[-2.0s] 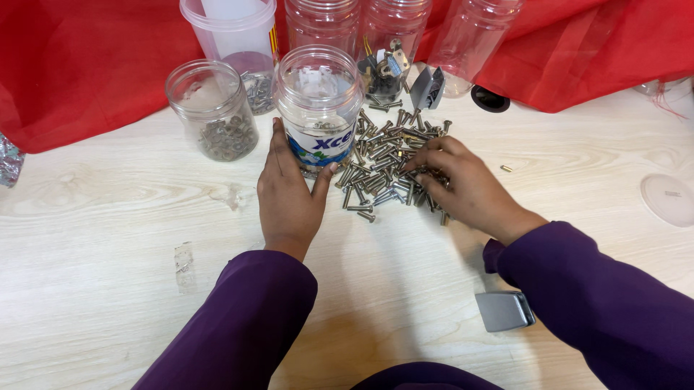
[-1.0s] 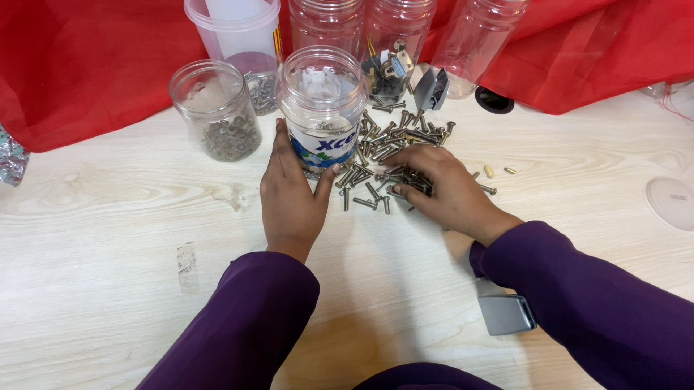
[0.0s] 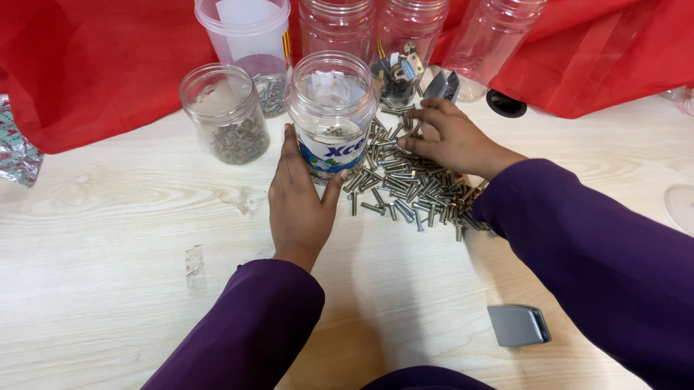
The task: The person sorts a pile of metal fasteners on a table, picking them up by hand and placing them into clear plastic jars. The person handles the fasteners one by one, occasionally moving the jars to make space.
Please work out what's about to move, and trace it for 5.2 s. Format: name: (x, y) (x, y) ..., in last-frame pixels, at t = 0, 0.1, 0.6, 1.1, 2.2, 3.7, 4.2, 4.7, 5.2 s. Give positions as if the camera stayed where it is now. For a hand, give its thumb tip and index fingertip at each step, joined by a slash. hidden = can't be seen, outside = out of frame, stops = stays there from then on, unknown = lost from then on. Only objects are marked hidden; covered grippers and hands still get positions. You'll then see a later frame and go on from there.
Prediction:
clear jar with Xcel label: (333, 118) (333, 118) (332, 118) (328, 116) (308, 103) stops
tall clear plastic jar: (490, 46) (490, 46) (490, 46) (490, 46) (494, 38) (491, 64) (453, 78) (399, 105) (396, 121)
pile of metal bolts: (418, 182) (417, 183) (417, 183) (417, 183) (417, 183) (456, 193) (466, 202) (459, 208) (450, 202)
left hand: (344, 170)/(285, 127) (343, 171)/(284, 127) (343, 171)/(286, 128) (340, 172)/(281, 127) (346, 174)/(330, 157) (443, 194)/(400, 140) (464, 209)/(418, 147) (466, 226)/(433, 169) (438, 250)/(421, 184)
right hand: (403, 145)/(411, 113) (401, 126)/(414, 98) (396, 122)/(413, 85) (375, 126)/(370, 102) (488, 68)/(498, 14) (487, 98)/(510, 69) (443, 122)/(457, 85) (391, 136)/(389, 97) (427, 144)/(435, 104)

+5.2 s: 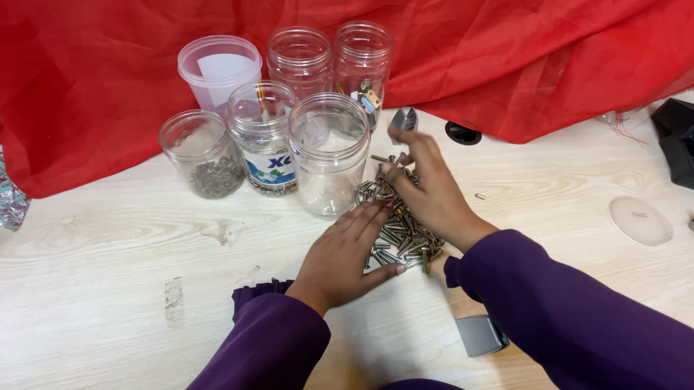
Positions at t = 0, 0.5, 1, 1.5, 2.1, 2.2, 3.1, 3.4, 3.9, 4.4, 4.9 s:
metal bolt: hidden hidden (396, 191) (346, 101) hidden hidden hidden hidden hidden hidden hidden
metal bolt: hidden hidden hidden hidden hidden hidden (394, 204) (380, 154) (330, 122) hidden hidden
metal bolt: hidden hidden hidden hidden hidden hidden hidden hidden hidden (388, 205) (351, 99)
left hand: (402, 267)/(384, 205) (397, 263)/(384, 214) (385, 253)/(384, 221) (384, 251)/(382, 223) (377, 245)/(381, 226) (377, 242)/(379, 225) (397, 213)/(389, 195) (383, 160)/(375, 147) (335, 128)/(326, 127) (332, 127)/(325, 139) (330, 131)/(325, 141)
right hand: (385, 169)/(390, 133) (397, 212)/(389, 194) (396, 196)/(398, 193) (359, 114)/(350, 100) (379, 167)/(396, 119) (387, 188)/(400, 150) (396, 221)/(397, 195) (389, 226)/(388, 205) (379, 235)/(384, 221) (387, 211)/(389, 201) (362, 125)/(352, 91)

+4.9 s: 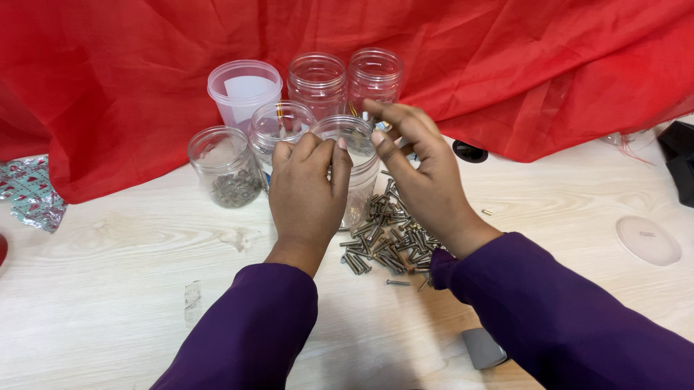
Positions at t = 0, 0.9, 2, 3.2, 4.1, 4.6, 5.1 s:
metal bolt: hidden hidden hidden hidden (387, 214) (387, 117) hidden
left hand: (346, 145)/(341, 155) (344, 146)/(337, 159) (392, 176)/(319, 107) (386, 161)/(326, 109) (387, 161)/(326, 111) (384, 163)/(324, 113) (372, 165)/(323, 113)
right hand: (375, 140)/(368, 109) (382, 207)/(400, 156) (406, 182)/(409, 174) (384, 198)/(401, 159) (381, 222)/(385, 208) (395, 125)/(393, 103) (340, 178)/(341, 133)

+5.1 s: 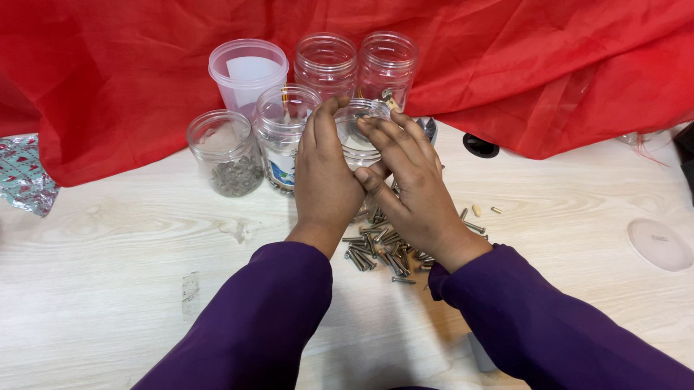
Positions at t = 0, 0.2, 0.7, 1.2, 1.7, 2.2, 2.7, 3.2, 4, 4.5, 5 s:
metal bolt: hidden hidden hidden (400, 205) (380, 106) hidden hidden hidden hidden hidden hidden
metal bolt: hidden hidden hidden hidden hidden hidden hidden (405, 205) (392, 103) hidden hidden
left hand: (389, 159)/(338, 101) (393, 159)/(339, 101) (402, 155)/(339, 101) (403, 156)/(338, 101) (395, 159)/(340, 103) (387, 161)/(342, 103) (404, 156)/(342, 102) (405, 156)/(343, 104) (402, 160)/(344, 107) (395, 163)/(346, 106) (409, 160)/(348, 108)
right hand: (356, 174)/(358, 124) (363, 180)/(381, 117) (384, 232)/(390, 195) (396, 211)/(398, 200) (380, 122)/(384, 102) (367, 145)/(357, 139) (396, 212)/(421, 175) (401, 215)/(408, 201) (407, 116)/(400, 103) (365, 174)/(372, 123) (395, 230)/(398, 197)

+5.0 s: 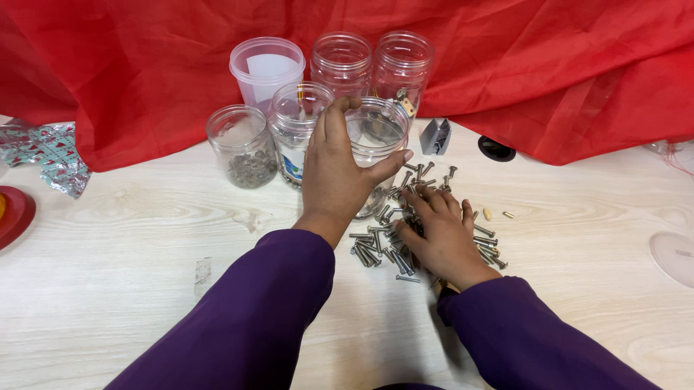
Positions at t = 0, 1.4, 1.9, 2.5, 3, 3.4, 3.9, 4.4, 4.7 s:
metal bolt: hidden (410, 107) (370, 125) hidden hidden hidden hidden hidden hidden
metal bolt: hidden hidden hidden hidden hidden (398, 205) (436, 99) (375, 117) hidden
left hand: (410, 156)/(353, 104) (405, 157)/(352, 107) (395, 162)/(351, 106) (408, 157)/(351, 106) (409, 156)/(353, 106) (410, 156)/(352, 106) (408, 158)/(350, 106) (396, 160)/(349, 104) (403, 155)/(349, 105)
right hand: (398, 227)/(404, 195) (420, 124)/(416, 106) (368, 171)/(368, 133) (397, 223)/(407, 195) (402, 223)/(393, 206) (400, 224)/(396, 206) (404, 154)/(426, 108) (358, 177)/(371, 126) (421, 165)/(428, 135)

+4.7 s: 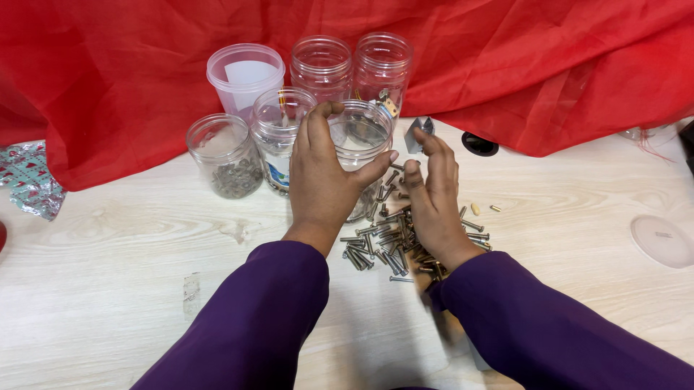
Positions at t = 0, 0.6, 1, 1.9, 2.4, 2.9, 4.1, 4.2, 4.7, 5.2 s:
metal bolt: hidden hidden (402, 204) (368, 112) hidden hidden hidden hidden hidden hidden
metal bolt: hidden hidden hidden hidden hidden hidden hidden hidden (389, 213) (401, 118)
right hand: (411, 164)/(416, 134) (396, 216)/(399, 198) (403, 212)/(400, 204) (378, 115)/(368, 94) (384, 141)/(378, 104) (391, 217)/(395, 187) (404, 215)/(397, 209) (403, 201)/(398, 194) (397, 221)/(389, 209) (407, 128)/(409, 119)

